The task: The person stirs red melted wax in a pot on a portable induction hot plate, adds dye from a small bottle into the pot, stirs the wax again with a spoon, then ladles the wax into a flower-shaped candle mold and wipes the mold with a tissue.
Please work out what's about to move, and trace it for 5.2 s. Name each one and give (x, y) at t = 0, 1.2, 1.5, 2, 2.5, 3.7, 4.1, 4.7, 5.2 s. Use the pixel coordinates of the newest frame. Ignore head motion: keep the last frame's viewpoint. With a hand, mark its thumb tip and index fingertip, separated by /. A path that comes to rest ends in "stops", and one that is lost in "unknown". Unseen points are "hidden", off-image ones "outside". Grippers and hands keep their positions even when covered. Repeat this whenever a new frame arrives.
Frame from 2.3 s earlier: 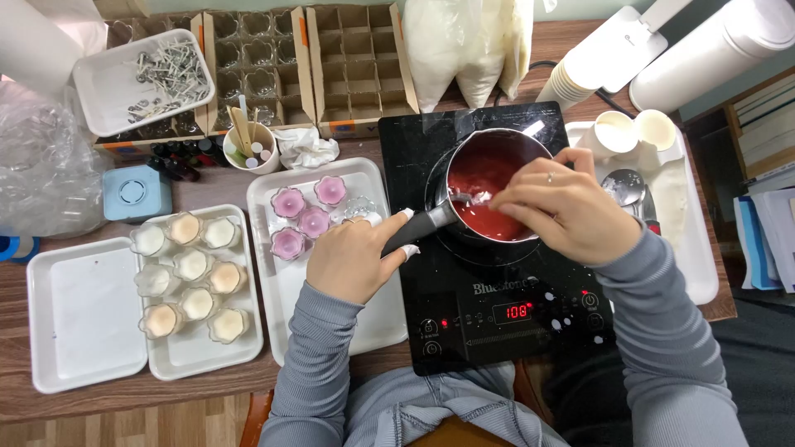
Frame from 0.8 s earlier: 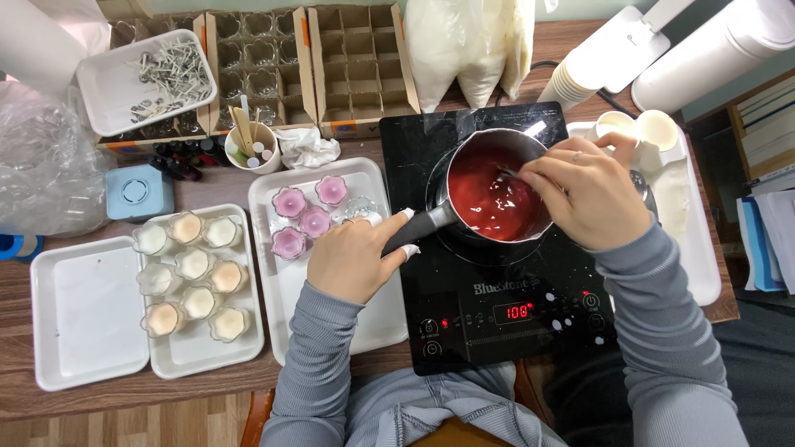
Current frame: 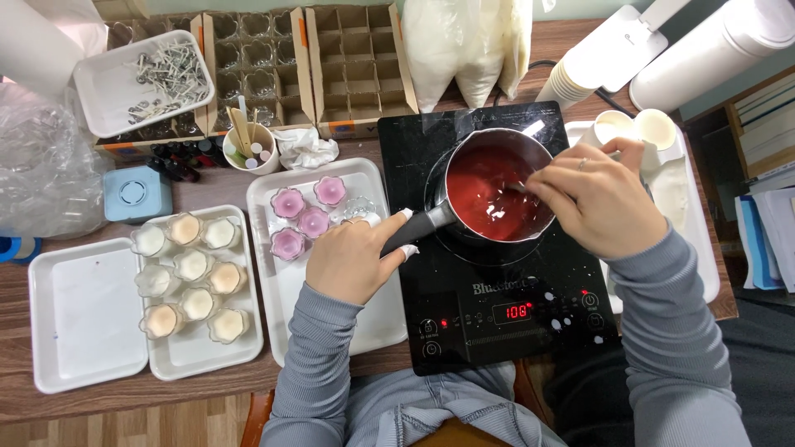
metal spoon: (518, 187) (488, 176) (483, 213) (507, 173) (484, 219) (509, 168) (519, 192) (477, 200) (517, 162)
right hand: (540, 188)/(534, 186) (513, 189)/(505, 186) (516, 223)/(503, 221) (529, 180)/(521, 180) (519, 226)/(508, 225) (529, 172)/(521, 169) (535, 197)/(532, 198) (509, 196)/(500, 194) (542, 152)/(537, 155)

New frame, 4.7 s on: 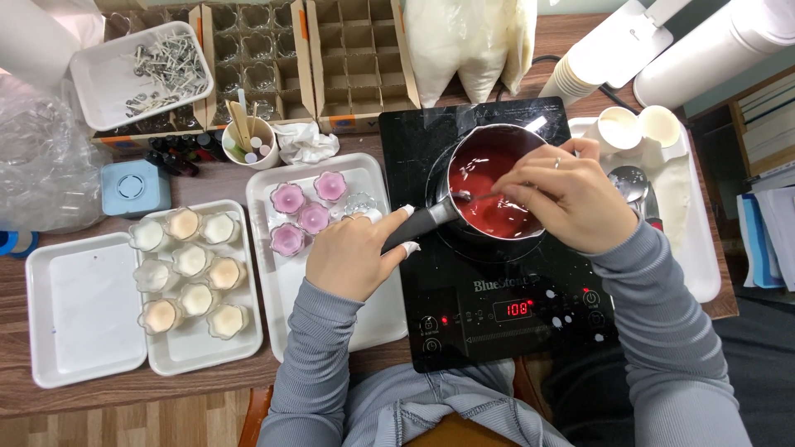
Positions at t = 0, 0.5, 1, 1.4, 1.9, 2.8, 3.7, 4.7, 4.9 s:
metal spoon: (479, 196) (520, 157) (499, 165) (492, 220) (528, 178) (518, 208) (492, 209) (486, 218) (517, 213)
right hand: (512, 192)/(503, 190) (546, 148)/(540, 150) (522, 165)/(513, 165) (520, 218)/(509, 217) (542, 169)/(540, 174) (540, 196)/(535, 199) (524, 210)/(514, 208) (517, 220)/(506, 219) (539, 202)/(533, 205)

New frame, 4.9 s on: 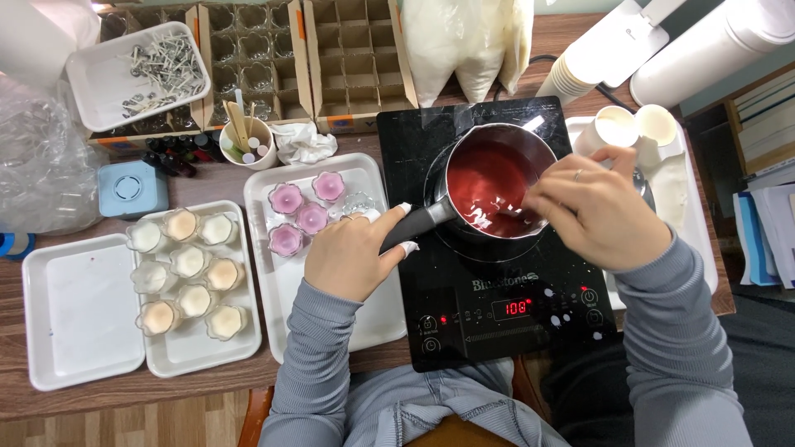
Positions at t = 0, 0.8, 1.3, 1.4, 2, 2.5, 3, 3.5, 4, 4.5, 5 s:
metal spoon: (514, 211) (490, 218) (497, 162) (486, 172) (480, 211) (499, 171) (513, 204) (486, 183) (506, 156) (477, 200) (515, 194)
right hand: (536, 200)/(531, 203) (524, 218)/(516, 219) (517, 164)/(511, 164) (510, 178)/(502, 176) (510, 206)/(500, 209) (519, 173)/(511, 168) (531, 200)/(526, 200) (515, 163)/(508, 170) (530, 147)/(525, 151) (503, 206)/(493, 203) (539, 188)/(532, 191)

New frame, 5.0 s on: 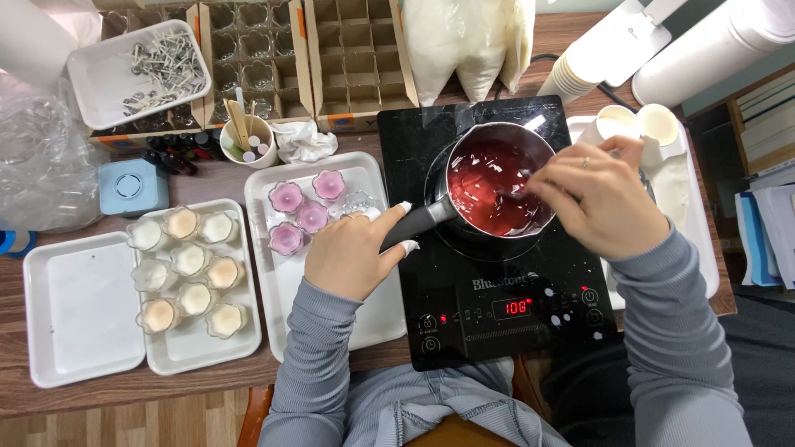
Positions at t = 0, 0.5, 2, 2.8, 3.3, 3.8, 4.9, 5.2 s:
metal spoon: (515, 192) (481, 182) (480, 198) (516, 192) (506, 172) (529, 181) (534, 195) (539, 191)
right hand: (539, 187)/(533, 190) (516, 185)/(504, 184) (513, 192)/(502, 192) (540, 188)/(535, 189) (533, 172)/(528, 172) (574, 197)/(568, 198) (576, 216)/(569, 213) (581, 223)/(575, 217)

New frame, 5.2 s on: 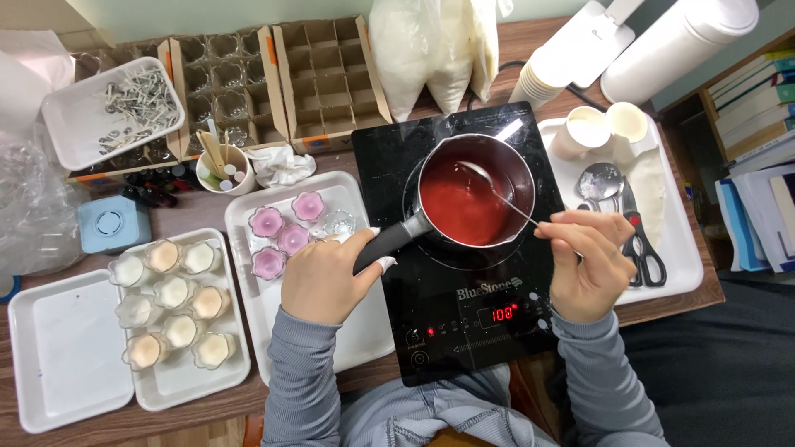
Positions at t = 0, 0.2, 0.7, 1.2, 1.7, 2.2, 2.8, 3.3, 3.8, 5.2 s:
steel saucepan with black handle: (476, 191) (475, 190) (475, 192) (472, 191) (472, 192) (475, 192) (462, 189) (452, 192) (469, 190) (480, 183)
metal spoon: (507, 202) (506, 203) (510, 203) (510, 203) (527, 186) (562, 186) (639, 219) (626, 218) (618, 214) hidden
left hand: (389, 263)/(370, 234) (389, 262)/(369, 235) (388, 262)/(369, 234) (387, 261)/(367, 236) (387, 265)/(369, 235) (380, 266)/(369, 232) (368, 265)/(355, 232) (359, 262)/(345, 233) (366, 268)/(350, 234) (320, 332)/(296, 291)
right hand: (550, 232)/(544, 226) (549, 232)/(544, 226) (557, 232)/(548, 227) (555, 225)/(548, 222) (609, 215)/(588, 204) (650, 226)/(628, 216) (675, 259)/(668, 246) (650, 247)/(644, 236) (620, 244)/(629, 233) (226, 247)/(211, 233)

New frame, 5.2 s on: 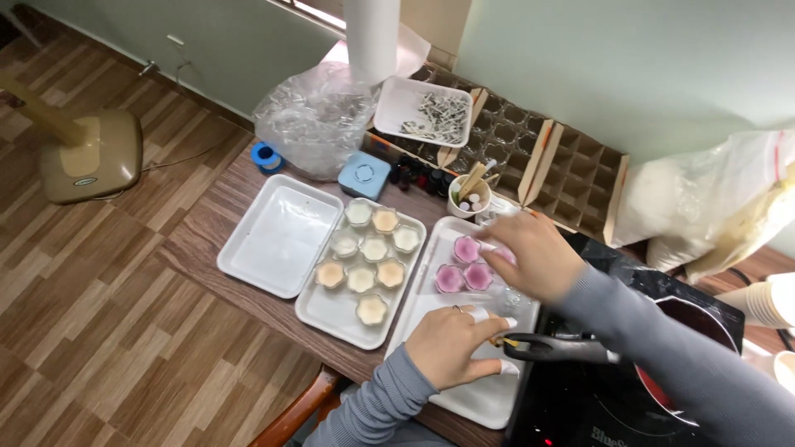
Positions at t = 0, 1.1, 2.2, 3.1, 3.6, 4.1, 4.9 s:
small dark dye bottle: hidden (420, 184) (629, 352) (690, 365) (721, 370) (754, 377) outside
small stained white tissue: (429, 276) (427, 285) (546, 333) (537, 319) stops
left hand: (507, 370)/(505, 324) (445, 286)/(435, 261) (613, 369)/(618, 346) (604, 359)/(611, 328) (603, 362)/(612, 332) (611, 364)/(623, 333) (608, 364)/(623, 333)
right hand: (486, 256)/(479, 238) (427, 184)/(423, 173) (615, 382)/(646, 324) (645, 371)/(747, 350) (692, 398)/(741, 334) (718, 396)/(780, 346) (743, 391)/outside

